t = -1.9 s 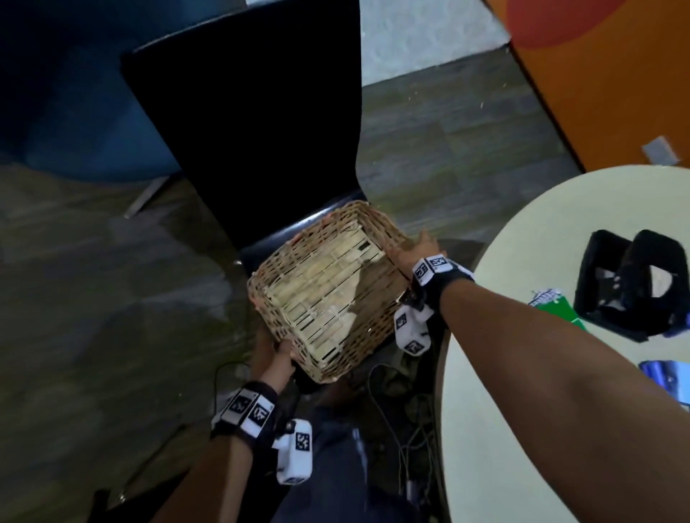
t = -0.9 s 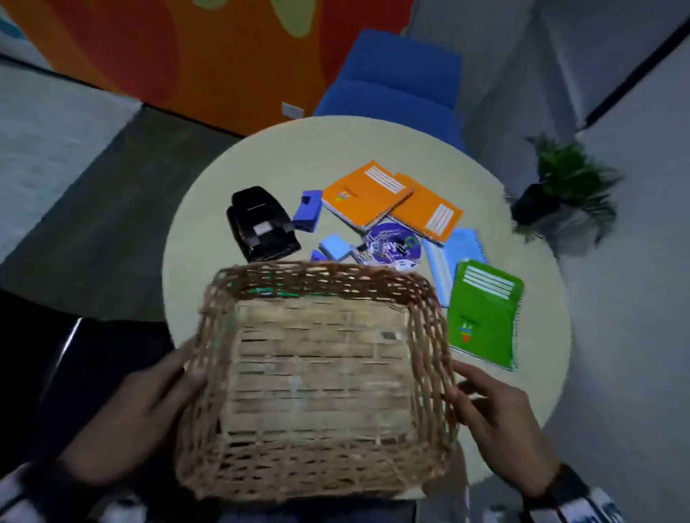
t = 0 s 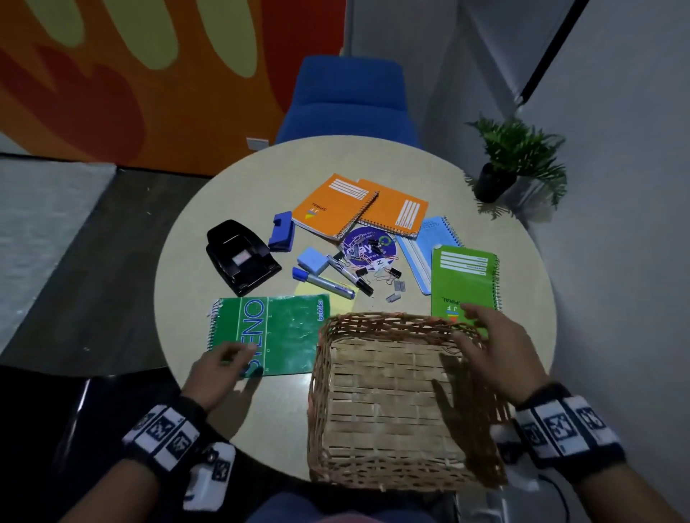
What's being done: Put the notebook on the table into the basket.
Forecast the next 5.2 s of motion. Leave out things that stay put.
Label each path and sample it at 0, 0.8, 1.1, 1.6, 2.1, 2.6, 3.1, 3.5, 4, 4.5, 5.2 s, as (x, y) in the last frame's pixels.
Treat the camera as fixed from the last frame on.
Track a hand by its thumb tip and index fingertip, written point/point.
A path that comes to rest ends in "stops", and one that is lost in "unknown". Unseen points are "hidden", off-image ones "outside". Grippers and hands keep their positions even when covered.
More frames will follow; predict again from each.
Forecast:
dark green steno notebook: (272, 334) (257, 330) (228, 275) (454, 356) (452, 391) (436, 418) (429, 403) (455, 393) stops
light green spiral notebook: (465, 285) (465, 285) (465, 285) (465, 285) (465, 285) (465, 285) (465, 285) (465, 285) (459, 289) (440, 308) (417, 401)
left hand: (256, 345)/(252, 352) (205, 334)/(200, 320) (181, 265)/(171, 251) (400, 335)/(399, 306) (414, 377)/(404, 332) (394, 403)/(413, 375) (398, 403)/(406, 370) (435, 271)/(433, 275) (433, 266)/(427, 266) (400, 275)/(399, 279) (394, 363)/(383, 359)
right hand: (453, 337)/(459, 309) (273, 299)/(267, 290) (277, 251)/(280, 255) (485, 322)/(498, 327) (495, 396)/(493, 401) (470, 412)/(451, 362) (444, 408)/(430, 363) (499, 297)/(514, 286) (495, 290)/(487, 286) (492, 310)/(492, 290) (472, 391)/(465, 370)

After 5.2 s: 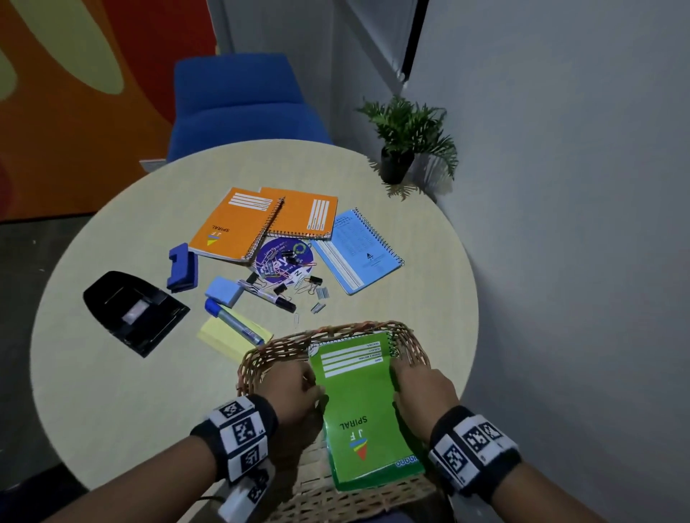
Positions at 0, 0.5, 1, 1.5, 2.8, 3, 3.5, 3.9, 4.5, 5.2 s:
light blue spiral notebook: (357, 251) (357, 251) (353, 248) (372, 243) (369, 401) (356, 482) stops
orange spiral notebook: (236, 224) (236, 224) (236, 224) (236, 224) (236, 224) (236, 224) (244, 218) (236, 204) (331, 309) (361, 405)
left hand: (324, 382)/(315, 379) (338, 319)/(340, 321) (344, 264)/(338, 272) (341, 273)/(345, 274) (320, 388)/(313, 403) (257, 305)/(262, 312) (215, 212)/(212, 227) (219, 212)/(210, 224) (277, 335)/(282, 331) (330, 416)/(317, 434)
right hand: (406, 386)/(397, 365) (390, 320)/(393, 311) (384, 250)/(391, 251) (390, 236)/(393, 235) (368, 380)/(375, 373) (309, 278)/(315, 275) (250, 237)/(256, 234) (236, 218)/(243, 202) (372, 311)/(378, 299) (394, 407)/(406, 400)

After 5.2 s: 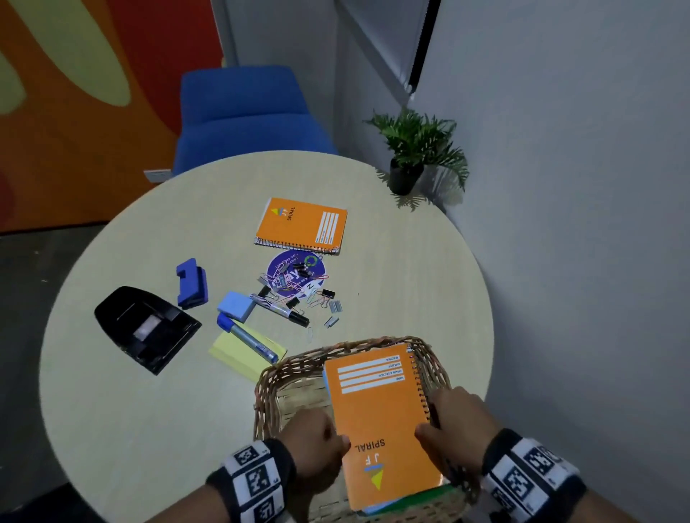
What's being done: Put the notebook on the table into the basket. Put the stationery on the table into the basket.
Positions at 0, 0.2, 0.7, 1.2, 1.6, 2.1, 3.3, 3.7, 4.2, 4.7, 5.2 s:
orange spiral notebook: (302, 225) (302, 225) (299, 223) (309, 221) (340, 215) (374, 367) (383, 420) (386, 427) stops
small light blue box: (236, 305) (236, 305) (236, 305) (236, 305) (236, 305) (236, 305) (236, 305) (236, 300) (236, 292) (185, 403) (376, 445)
black-capped marker: (280, 310) (280, 310) (280, 310) (280, 310) (280, 310) (280, 310) (280, 310) (280, 310) (267, 303) (255, 303) (338, 299)
left hand: (350, 437)/(337, 456) (336, 368)/(337, 373) (304, 230)/(304, 235) (317, 226)/(317, 230) (319, 222)/(320, 212) (330, 384)/(342, 373) (333, 414)/(340, 396) (248, 297)/(233, 285) (241, 298)/(225, 276) (209, 410)/(181, 367) (385, 471)/(377, 413)
right hand: (416, 426)/(427, 419) (403, 342)/(414, 326) (332, 221)/(334, 207) (337, 235)/(347, 222) (358, 212)/(352, 206) (417, 355)/(408, 339) (370, 365)/(362, 347) (276, 332)/(279, 327) (286, 316)/(289, 302) (287, 317)/(260, 291) (328, 300)/(335, 296)

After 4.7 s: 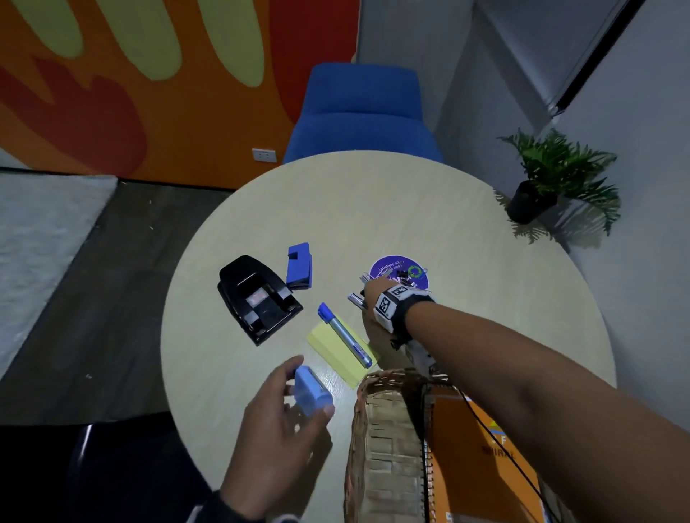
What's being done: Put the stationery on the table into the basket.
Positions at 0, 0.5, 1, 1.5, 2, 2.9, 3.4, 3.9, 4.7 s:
small light blue box: (310, 390) (497, 502) (495, 491) (480, 486) stops
black-capped marker: (358, 301) (460, 322) (518, 480) (506, 478) stops
blue-capped marker: (344, 335) (344, 335) (344, 335) (344, 335) (355, 332) (537, 467) (532, 478) (540, 481) (540, 481)
yellow sticky note pad: (341, 349) (341, 349) (341, 349) (341, 349) (341, 349) (350, 346) (403, 327) (448, 408) (462, 426)
left hand: (334, 405)/(310, 353) outside/(501, 465) outside/(484, 466) (346, 323)/(344, 308) (338, 319)/(349, 316) (346, 355)/(312, 323) (387, 316)/(386, 307) (427, 409)/(422, 388) (339, 330)/(331, 318)
right hand: (391, 325)/(364, 290) (453, 323)/(458, 320) (508, 471)/(530, 473) (477, 389)/(492, 369) (362, 328)/(371, 319) (530, 504)/(548, 508) (543, 508)/(561, 520) (570, 510)/(576, 508) (510, 414)/(519, 403)

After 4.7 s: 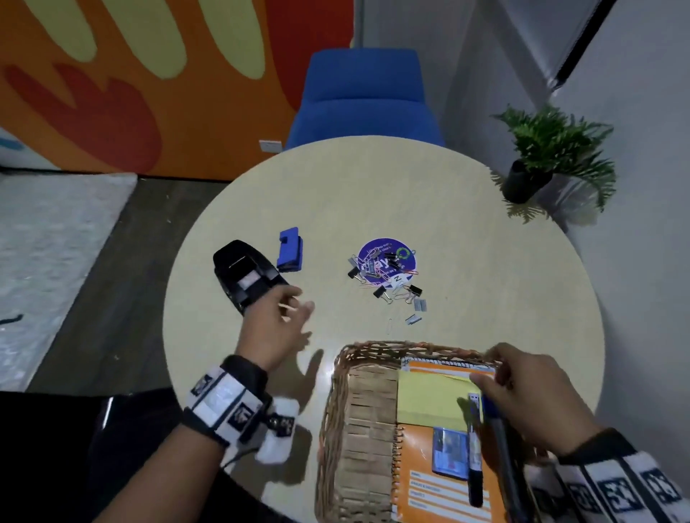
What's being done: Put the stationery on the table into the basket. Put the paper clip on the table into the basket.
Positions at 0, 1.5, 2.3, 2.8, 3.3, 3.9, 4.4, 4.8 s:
small blue hole punch: (289, 249) (371, 469) (364, 470) stops
large black hole punch: (248, 276) (343, 309) (396, 402) (387, 380) stops
black binder clip: (354, 273) (354, 273) (354, 273) (354, 273) (354, 273) (356, 269) (345, 273) (374, 296)
black binder clip: (415, 290) (415, 290) (415, 290) (415, 290) (415, 290) (428, 277) (440, 264) (464, 392)
left hand: (311, 304)/(305, 294) (324, 309)/(328, 301) (365, 385)/(377, 380) (339, 365)/(339, 351) (340, 269)/(332, 265) (356, 278)/(354, 271) (349, 278)/(352, 277) (383, 299)/(381, 291)
right hand: (471, 382)/(482, 372) (389, 484)/(407, 503) (465, 522)/(462, 507) outside/(463, 500) (436, 289)/(433, 280) (408, 301)/(412, 289) (431, 279)/(432, 274) (471, 409)/(457, 386)

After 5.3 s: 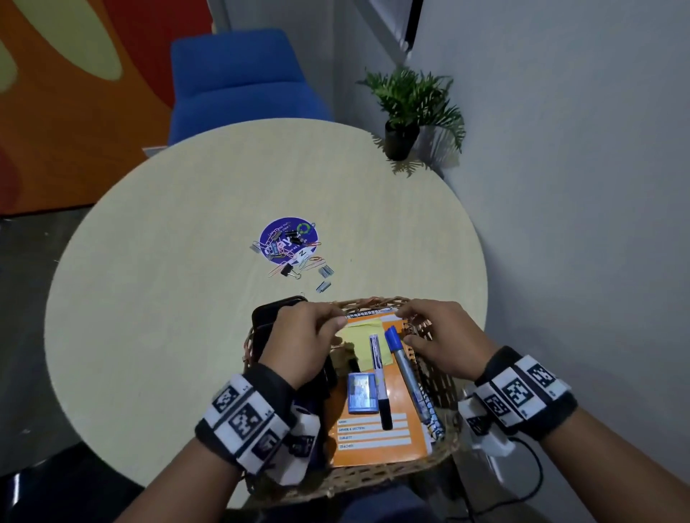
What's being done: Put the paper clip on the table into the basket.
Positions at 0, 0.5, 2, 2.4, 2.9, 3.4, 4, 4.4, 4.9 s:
black binder clip: (309, 321) (349, 366) stops
black binder clip: (287, 270) (287, 270) (252, 256) (340, 307) (356, 356) (356, 356) (356, 356) (356, 356) hidden
silver strip of staples: (323, 286) (323, 286) (323, 286) (323, 286) (323, 286) (332, 264) (336, 256) (358, 287) hidden
left hand: (343, 318)/(346, 317) (233, 269)/(235, 269) (257, 262)/(253, 258) (332, 312)/(340, 314) (269, 263)/(269, 258) (323, 270)/(318, 264) (307, 261)/(304, 257) (311, 268)/(310, 266) (350, 320)/(356, 317)
right hand: (405, 337)/(396, 315) (351, 287)/(341, 277) (325, 270)/(316, 258) (367, 300)/(346, 297) (349, 269)/(341, 264) (337, 268)/(340, 259) (345, 257)/(347, 255) (367, 289)/(360, 286) (376, 288)/(366, 285)

